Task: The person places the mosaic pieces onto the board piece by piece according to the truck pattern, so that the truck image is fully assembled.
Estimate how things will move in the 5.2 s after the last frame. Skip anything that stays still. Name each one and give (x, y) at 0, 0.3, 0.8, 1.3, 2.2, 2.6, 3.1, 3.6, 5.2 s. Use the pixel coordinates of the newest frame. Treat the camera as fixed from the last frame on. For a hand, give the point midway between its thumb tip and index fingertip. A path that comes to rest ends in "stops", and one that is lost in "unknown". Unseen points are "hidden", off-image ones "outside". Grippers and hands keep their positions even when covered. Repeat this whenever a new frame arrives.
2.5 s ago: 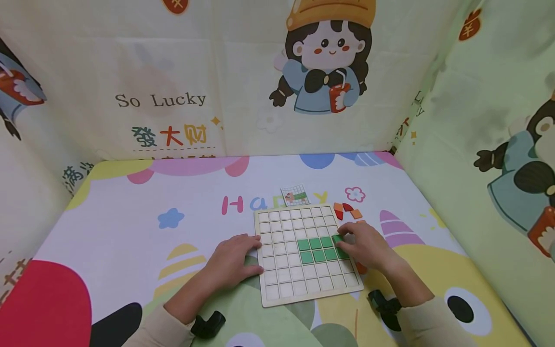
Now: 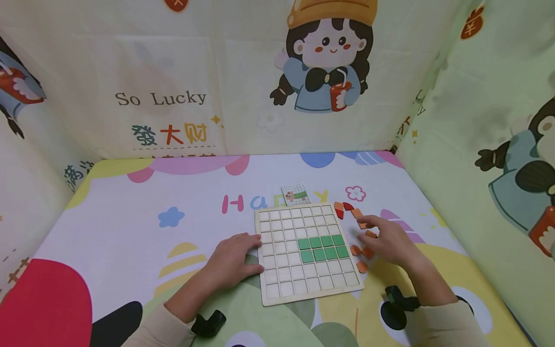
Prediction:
orange square mosaic tile: (370, 235) (370, 235) (370, 236) (370, 237) (367, 238) (362, 235) (346, 234) (328, 240) (296, 257)
right hand: (359, 231) (365, 233) (374, 240) (375, 241) (369, 242) (364, 237) (348, 237) (328, 245) (296, 262)

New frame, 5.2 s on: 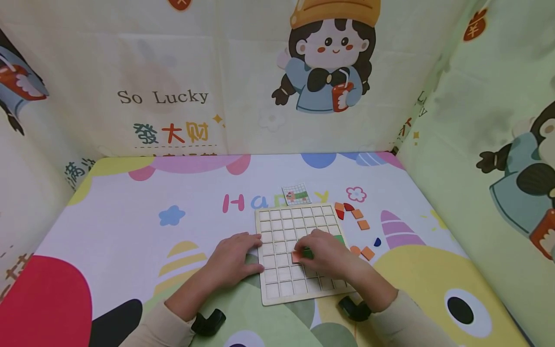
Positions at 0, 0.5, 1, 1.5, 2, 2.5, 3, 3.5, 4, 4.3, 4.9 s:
orange square mosaic tile: (368, 254) (368, 254) (368, 254) (368, 254) (368, 254) (368, 254) (368, 254) (366, 252) (365, 251) (365, 251) (359, 245)
right hand: (296, 262) (293, 263) (293, 264) (296, 256) (327, 244) (352, 246) (365, 253) (366, 254) (366, 254) (366, 252) (361, 248)

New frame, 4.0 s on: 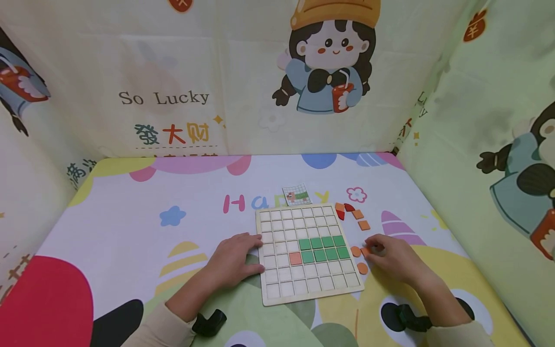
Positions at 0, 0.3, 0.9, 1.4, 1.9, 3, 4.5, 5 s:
orange square mosaic tile: (366, 252) (366, 251) (360, 245) (345, 248) (320, 249) (286, 258) stops
right hand: (367, 254) (367, 253) (361, 249) (345, 250) (318, 251) (282, 260) stops

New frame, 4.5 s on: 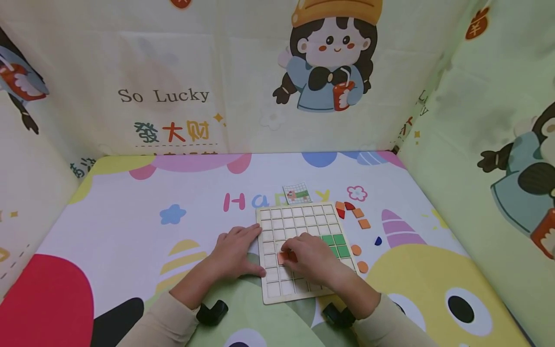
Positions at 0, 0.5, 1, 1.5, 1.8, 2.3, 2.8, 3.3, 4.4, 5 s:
orange square mosaic tile: (364, 224) (364, 224) (364, 224) (364, 223) (364, 223) (364, 223) (363, 224) (362, 225) (356, 225) (333, 229)
right hand: (281, 261) (282, 263) (298, 246) (342, 223) (357, 218) (366, 222) (365, 227) (363, 228) (358, 227) (334, 232)

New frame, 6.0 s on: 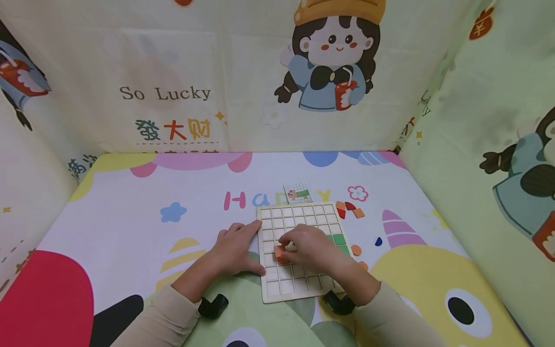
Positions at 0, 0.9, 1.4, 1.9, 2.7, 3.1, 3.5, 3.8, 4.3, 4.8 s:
orange square mosaic tile: (280, 251) (271, 257) stops
right hand: (279, 255) (269, 260) (268, 260) (267, 260) (274, 253) (315, 228) (349, 215) (359, 213) (360, 217) (361, 220)

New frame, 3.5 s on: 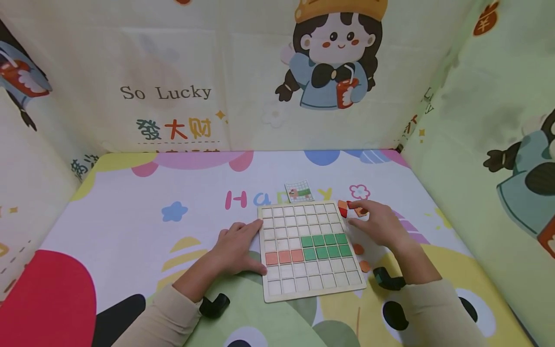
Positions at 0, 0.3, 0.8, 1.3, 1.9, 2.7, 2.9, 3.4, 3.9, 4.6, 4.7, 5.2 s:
orange square mosaic tile: (361, 212) (361, 212) (361, 213) (361, 216) (360, 218) (359, 221) (357, 221) (348, 219) (330, 221) (310, 235) (308, 236) (300, 242)
right hand: (351, 214) (361, 212) (362, 217) (363, 219) (362, 220) (361, 222) (359, 222) (350, 218) (331, 221) (307, 236) (305, 237) (298, 244)

